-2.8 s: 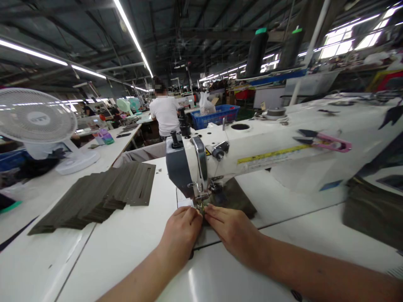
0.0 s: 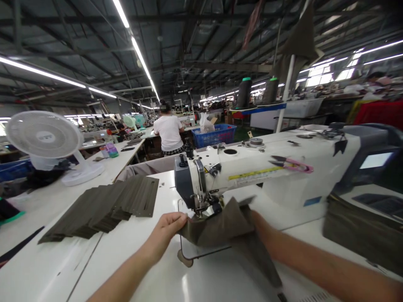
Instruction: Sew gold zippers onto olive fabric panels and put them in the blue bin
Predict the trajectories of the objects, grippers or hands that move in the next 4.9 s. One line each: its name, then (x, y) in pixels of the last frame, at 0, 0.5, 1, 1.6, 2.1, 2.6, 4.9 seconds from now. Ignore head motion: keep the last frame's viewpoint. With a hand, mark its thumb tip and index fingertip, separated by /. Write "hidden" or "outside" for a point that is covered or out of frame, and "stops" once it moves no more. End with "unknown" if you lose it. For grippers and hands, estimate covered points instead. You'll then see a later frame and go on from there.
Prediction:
olive fabric panel with gold zipper and slotted trim: (228, 228) (238, 239) (237, 237) (237, 233) (234, 229) (234, 228) hidden
left hand: (193, 220)/(196, 235) outside/(269, 273) (196, 235)/(199, 228) (198, 230)/(203, 229) (197, 227)/(202, 227) (193, 225)/(201, 225) (165, 225)/(161, 213)

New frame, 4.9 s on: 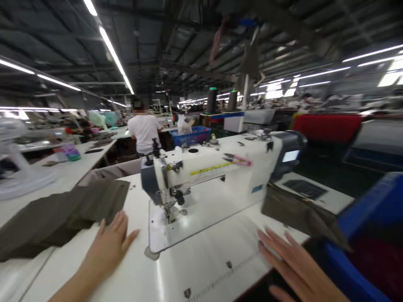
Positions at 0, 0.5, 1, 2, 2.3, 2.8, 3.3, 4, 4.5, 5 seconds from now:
olive fabric panel with gold zipper: (298, 215) (285, 206) (221, 286) (225, 298) outside outside outside (232, 254) (213, 246) (218, 243)
olive slotted trim strip: (116, 201) hidden hidden (130, 254) stops

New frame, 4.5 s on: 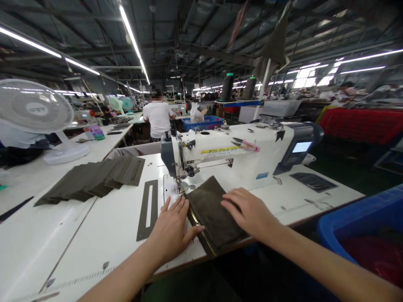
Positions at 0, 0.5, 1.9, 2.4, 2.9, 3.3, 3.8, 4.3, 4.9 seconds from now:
olive slotted trim strip: (149, 208) (149, 208) (150, 206) (171, 245) (172, 255) (193, 233) (191, 231) (183, 225) (189, 228)
left hand: (200, 225)/(192, 201) (212, 245)/(193, 194) (164, 245)/(159, 208) (168, 269)/(168, 229) (158, 263)/(174, 245) (182, 208)/(189, 205) (182, 207)/(187, 205) (181, 208)/(186, 203) (181, 210)/(189, 204)
right hand: (221, 202)/(219, 201) (229, 195)/(230, 192) (201, 208)/(192, 196) (202, 205)/(192, 196) (198, 210)/(192, 198) (196, 214)/(187, 201) (193, 209)/(186, 194) (190, 207)/(185, 191) (196, 215)/(185, 200)

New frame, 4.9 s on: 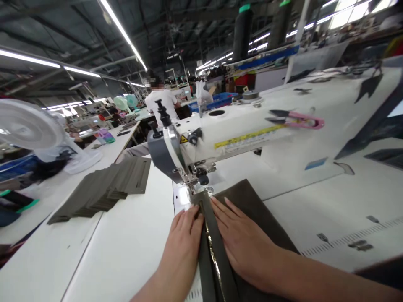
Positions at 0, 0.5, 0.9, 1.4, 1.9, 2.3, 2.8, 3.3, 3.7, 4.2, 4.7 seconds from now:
olive fabric panel with gold zipper: (242, 239) (229, 219) (228, 214) (229, 219) (227, 213) (228, 213) (230, 216) (225, 199) (220, 193) stops
olive slotted trim strip: (212, 250) (204, 232) (203, 225) (206, 232) (204, 225) (198, 216) (199, 217) (198, 204) (195, 196) stops
left hand: (196, 231)/(206, 219) (192, 213)/(199, 205) (191, 213)/(198, 205) (193, 211)/(199, 204) (192, 205)/(198, 203) (187, 217)/(197, 204) (195, 230)/(200, 221) (194, 213)/(198, 208) (190, 203)/(195, 204) (187, 210)/(187, 224) (198, 220)/(201, 225)
right hand: (219, 235)/(201, 213) (212, 218)/(195, 202) (213, 219)/(194, 200) (211, 217)/(196, 201) (207, 208)/(194, 194) (210, 263)/(205, 263) (208, 259)/(200, 258) (204, 235)/(200, 239) (199, 220)/(197, 224) (200, 199)/(199, 203) (203, 193)/(206, 199)

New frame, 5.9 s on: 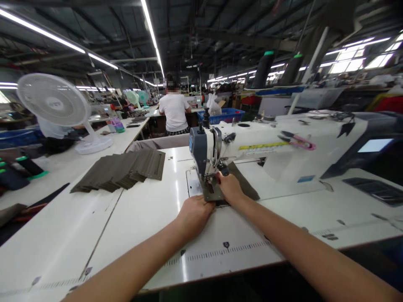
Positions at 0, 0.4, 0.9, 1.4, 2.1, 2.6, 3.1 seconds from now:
olive fabric panel with gold zipper: (230, 185) (231, 185) (234, 182) (230, 180) (227, 176) stops
olive slotted trim strip: (211, 188) (210, 190) (213, 188) (211, 183) (207, 181) stops
left hand: (213, 209)/(212, 212) (206, 211)/(210, 203) (209, 206)/(213, 206) (209, 196)/(211, 197) (204, 188)/(208, 188) stops

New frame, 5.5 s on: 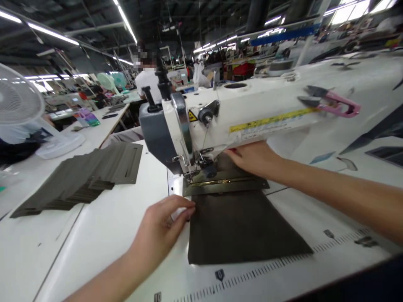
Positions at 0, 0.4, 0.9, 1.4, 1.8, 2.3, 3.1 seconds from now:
olive fabric panel with gold zipper: (236, 206) (232, 201) (234, 204) (234, 202) (232, 199) (231, 198) (212, 224)
olive slotted trim strip: (225, 183) (223, 175) (223, 176) (226, 174) (225, 172) (223, 170) (209, 213)
left hand: (191, 208)/(198, 208) (186, 192)/(187, 192) (188, 197)/(190, 195) (190, 195)/(191, 195) (189, 190)/(189, 194) (187, 189)/(188, 193) (187, 226)/(196, 228)
right hand: (220, 152)/(220, 155) (206, 202)/(204, 195) (199, 203)/(199, 203) (200, 199)/(194, 184) (199, 195)/(193, 184) (197, 195)/(192, 184) (228, 258)/(218, 237)

